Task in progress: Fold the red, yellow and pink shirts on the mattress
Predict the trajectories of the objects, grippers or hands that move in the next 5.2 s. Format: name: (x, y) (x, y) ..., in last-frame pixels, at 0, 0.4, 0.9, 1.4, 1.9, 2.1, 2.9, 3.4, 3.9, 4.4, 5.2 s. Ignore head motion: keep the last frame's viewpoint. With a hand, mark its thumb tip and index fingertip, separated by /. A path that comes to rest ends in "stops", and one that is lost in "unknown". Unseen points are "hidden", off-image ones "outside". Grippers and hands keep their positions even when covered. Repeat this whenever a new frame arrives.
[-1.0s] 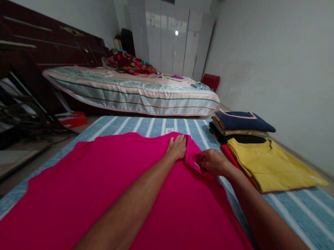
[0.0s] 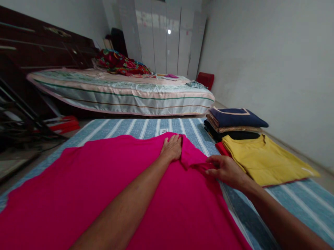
pink T-shirt: (125, 190) (126, 190) (125, 192) (125, 193) (126, 192) (127, 190) (128, 190) (129, 187) (130, 188) (134, 204) (146, 201)
left hand: (179, 145)/(181, 137) (179, 145)/(181, 137) (180, 147)/(181, 138) (180, 147)/(181, 138) (191, 146)/(182, 138) (191, 146)/(182, 138) (191, 146)/(182, 138) (191, 141)/(183, 139) (193, 143)/(190, 139) (195, 146)/(190, 141) (122, 143)/(123, 140)
right hand: (206, 171)/(205, 167) (213, 178)/(215, 179) (218, 167)/(220, 173) (204, 162)/(203, 160) (217, 142)/(214, 145) (218, 142)/(215, 143) (219, 142)/(216, 141) (218, 144)/(215, 142) (207, 143)/(204, 142) (204, 152)/(203, 151) (190, 163)/(189, 157)

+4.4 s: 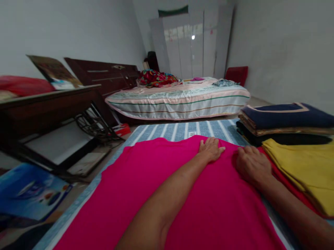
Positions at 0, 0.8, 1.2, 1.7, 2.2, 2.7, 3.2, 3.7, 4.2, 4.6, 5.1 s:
pink T-shirt: (170, 194) (178, 194) (180, 194) (182, 194) (181, 195) (181, 195) (180, 194) (174, 193) (172, 191) stops
left hand: (224, 148)/(219, 142) (158, 142)/(159, 140) (157, 138)/(158, 139) (149, 142)/(148, 145) (144, 145)/(143, 145) (154, 143)/(154, 144) (171, 146)/(172, 143) (194, 148)/(194, 143) (200, 146)/(199, 142) (206, 146)/(203, 140) (205, 146)/(204, 140)
right hand: (236, 155)/(235, 154) (220, 165)/(218, 158) (220, 164)/(219, 158) (220, 165)/(219, 157) (220, 164)/(220, 157) (220, 164)/(219, 159) (220, 163)/(219, 158) stops

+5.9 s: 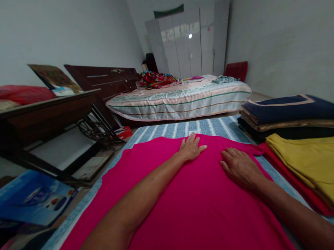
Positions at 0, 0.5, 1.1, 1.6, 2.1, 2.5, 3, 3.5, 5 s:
pink T-shirt: (176, 192) (177, 193) (178, 193) (183, 198) (190, 212) (182, 232) outside outside outside
left hand: (208, 147)/(200, 139) (215, 148)/(206, 140) (172, 142)/(163, 140) (168, 143)/(163, 140) (165, 173)/(161, 163) outside/(167, 210) outside outside unknown
right hand: (222, 161)/(222, 158) (222, 162)/(222, 158) (222, 162)/(222, 159) (223, 162)/(223, 158) (226, 162)/(225, 157) (227, 161)/(228, 158) (209, 168)/(211, 156) (212, 178)/(215, 163) unknown

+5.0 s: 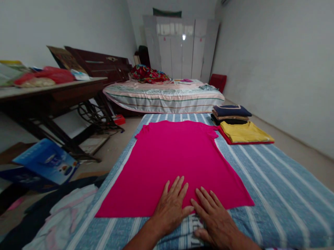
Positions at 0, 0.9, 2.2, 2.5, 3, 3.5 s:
left hand: (191, 208)/(189, 185) (166, 194)/(161, 178) (132, 192)/(131, 184) (134, 191)/(132, 181) stops
right hand: (196, 237)/(191, 203) (214, 199)/(218, 182) (214, 190)/(220, 176) (214, 191)/(218, 179) (215, 192)/(216, 182) (214, 190)/(217, 178)

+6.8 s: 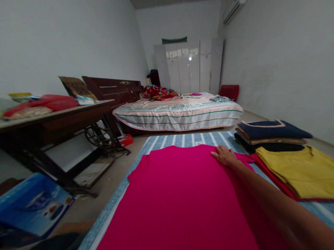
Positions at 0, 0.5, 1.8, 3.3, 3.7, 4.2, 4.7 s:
pink T-shirt: (185, 199) (185, 199) (185, 199) (185, 199) (185, 199) (185, 199) (173, 199)
right hand: (211, 153)/(215, 152) (219, 176)/(219, 166) (222, 174)/(224, 164) (276, 243)/(266, 211) (272, 247)/(263, 217) outside/(257, 225) outside/(258, 225)

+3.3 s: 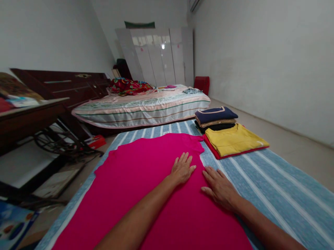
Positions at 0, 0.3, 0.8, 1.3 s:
pink T-shirt: (151, 191) (151, 191) (151, 191) (147, 185)
left hand: (195, 167)/(191, 157) (200, 167)/(198, 158) (199, 163)/(198, 158) (201, 152)/(202, 150)
right hand: (201, 190)/(202, 174) (199, 193)/(199, 178) (197, 202)/(194, 184) (195, 201)/(194, 184)

